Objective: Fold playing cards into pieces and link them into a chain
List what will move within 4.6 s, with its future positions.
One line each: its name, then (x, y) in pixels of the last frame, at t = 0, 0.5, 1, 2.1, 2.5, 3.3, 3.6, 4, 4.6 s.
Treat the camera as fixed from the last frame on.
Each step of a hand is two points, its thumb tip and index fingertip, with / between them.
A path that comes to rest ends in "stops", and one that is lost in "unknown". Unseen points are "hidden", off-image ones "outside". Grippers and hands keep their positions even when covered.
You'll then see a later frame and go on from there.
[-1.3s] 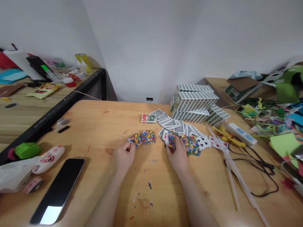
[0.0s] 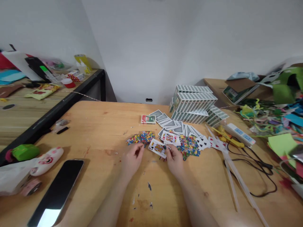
multicolored folded card piece: (134, 140) (135, 142) (146, 146) (148, 149) (149, 150) (152, 155) (155, 156) (153, 155) (155, 151)
king card with multicolored back: (158, 149) (165, 144) (163, 142) (162, 148) (163, 150) (163, 153) (160, 155) (157, 155) (160, 151)
left hand: (142, 148)/(143, 146) (137, 146)/(133, 134) (147, 153)/(143, 138) (147, 154)/(148, 142) (149, 155)/(150, 144) (152, 162)/(154, 150) (155, 163)/(155, 153) (150, 152)/(149, 147) (139, 146)/(137, 140)
right hand: (165, 148)/(163, 150) (172, 144)/(171, 143) (173, 145)/(170, 143) (166, 148)/(165, 145) (167, 149)/(165, 146) (168, 152)/(169, 156) (165, 150)/(166, 155) (161, 151)/(161, 155) (165, 148)/(167, 154)

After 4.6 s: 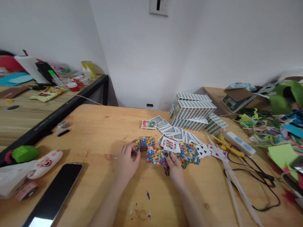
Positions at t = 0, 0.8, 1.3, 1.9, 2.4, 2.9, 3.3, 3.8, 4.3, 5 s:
multicolored folded card piece: (155, 157) (156, 162) (160, 160) (164, 153) (165, 153) (164, 154) (164, 154) (159, 159) (157, 160) (157, 163)
king card with multicolored back: (160, 158) (158, 162) (160, 160) (165, 153) (166, 153) (165, 154) (165, 154) (160, 159) (158, 161) (159, 163)
multicolored folded card piece: (135, 148) (152, 162) (153, 162) (148, 151) (148, 151) (149, 151) (150, 155) (149, 158) (150, 160) (150, 162)
left hand: (138, 151)/(137, 145) (151, 166)/(154, 152) (149, 159)/(151, 159) (139, 150)/(140, 151) (138, 149)/(139, 151) (139, 150)/(140, 152) (143, 152)/(143, 156) (140, 152)/(142, 151) (142, 152)/(143, 156) (144, 153)/(144, 157)
right hand: (165, 155)/(166, 161) (166, 157)/(164, 156) (167, 155)/(165, 161) (168, 154)/(169, 144) (168, 154)/(170, 145) (168, 154)/(169, 145) (168, 154)/(170, 147) (165, 157)/(167, 154) (162, 160)/(160, 152) (163, 159)/(161, 156)

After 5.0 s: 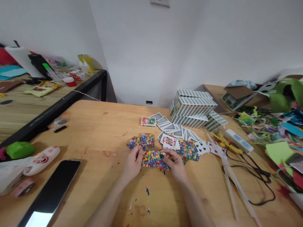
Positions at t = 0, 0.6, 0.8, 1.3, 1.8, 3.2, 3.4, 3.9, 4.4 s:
multicolored folded card piece: (157, 160) (156, 160) (156, 159) (156, 160) (155, 162) (153, 159) (152, 159) (152, 162) (153, 164)
king card with multicolored back: (159, 160) (159, 161) (158, 161) (158, 162) (156, 162) (155, 159) (154, 159) (153, 162) (155, 165)
left hand: (143, 150)/(144, 154) (143, 151)/(144, 155) (143, 151)/(144, 155) (144, 150)/(145, 154) (147, 152)/(148, 155) (146, 150)/(146, 154) (143, 149)/(144, 153) (146, 150)/(147, 149) (149, 153)/(149, 156)
right hand: (163, 156)/(161, 153) (163, 156)/(161, 153) (162, 155)/(160, 152) (162, 156)/(160, 154) (161, 157)/(158, 154) (155, 162)/(156, 152) (152, 169)/(154, 151) (150, 170)/(152, 154) (151, 172)/(153, 157)

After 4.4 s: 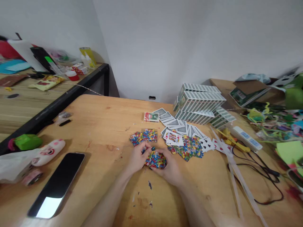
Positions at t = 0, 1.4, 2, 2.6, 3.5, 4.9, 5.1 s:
multicolored folded card piece: (155, 160) (146, 157) (147, 158) (149, 156) (151, 149) (140, 139) (139, 138)
king card with multicolored back: (157, 160) (149, 160) (149, 161) (150, 159) (153, 150) hidden hidden
multicolored folded card piece: (153, 159) (141, 152) (144, 155) (146, 153) (147, 146) hidden hidden
playing card with multicolored back: (178, 149) (178, 149) (178, 149) (178, 149) (176, 148) (165, 146) (164, 147)
left hand: (151, 148)/(151, 151) (131, 141)/(135, 137) (139, 140)/(140, 143) (141, 139)/(146, 142) (149, 145)/(147, 141) (140, 140)/(138, 138) (139, 140)/(137, 138)
right hand: (153, 167)/(156, 152) (146, 166)/(151, 151) (146, 167)/(149, 155) (148, 165)/(151, 150) (173, 146)/(176, 136) (173, 148)/(170, 152) (173, 148)/(169, 151)

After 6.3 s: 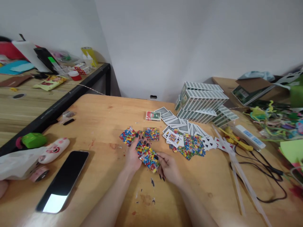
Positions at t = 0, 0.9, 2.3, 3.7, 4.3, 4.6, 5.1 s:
multicolored folded card piece: (143, 149) (144, 149) (140, 149) (145, 152) (147, 152) (148, 153) (151, 153)
playing card with multicolored back: (150, 160) (151, 159) (148, 174) (155, 175) (156, 175) (156, 175) (157, 177)
left hand: (140, 137)/(142, 138) (139, 137)/(142, 138) (130, 133)/(142, 134) (139, 136)/(144, 137) (142, 138)/(146, 138) (143, 139)/(146, 139) (148, 143)/(152, 143)
right hand: (157, 156)/(151, 159) (156, 154)/(152, 159) (147, 163)/(146, 167) (147, 168)/(146, 159) (148, 167)/(146, 158) (148, 167)/(147, 156) (149, 165)/(148, 154)

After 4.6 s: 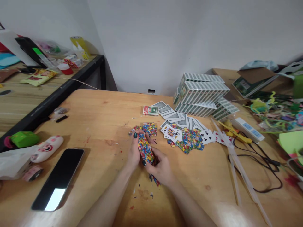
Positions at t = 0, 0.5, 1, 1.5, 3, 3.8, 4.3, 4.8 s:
multicolored folded card piece: (145, 149) (148, 149) (136, 144) (135, 144) (139, 143) (134, 132) (120, 128) (126, 128)
playing card with multicolored back: (153, 172) (154, 173) (146, 165) (144, 163) (145, 158) (146, 145) (135, 133) (140, 132)
stack of multicolored cards: (150, 129) (150, 129) (150, 129) (150, 129) (150, 129) (150, 129) (149, 129) (157, 127)
left hand: (140, 135)/(143, 135) (145, 138)/(149, 138) (129, 130)/(133, 126) (126, 128)/(132, 126) (133, 132)/(139, 133) (138, 135)/(136, 134) (123, 128)/(124, 134) (131, 130)/(129, 131)
right hand: (145, 163)/(143, 152) (146, 161)/(145, 150) (148, 162)/(143, 162) (147, 164)/(143, 164) (148, 162)/(148, 162) (153, 149)/(151, 148) (151, 134)/(150, 122) (155, 130)/(161, 117)

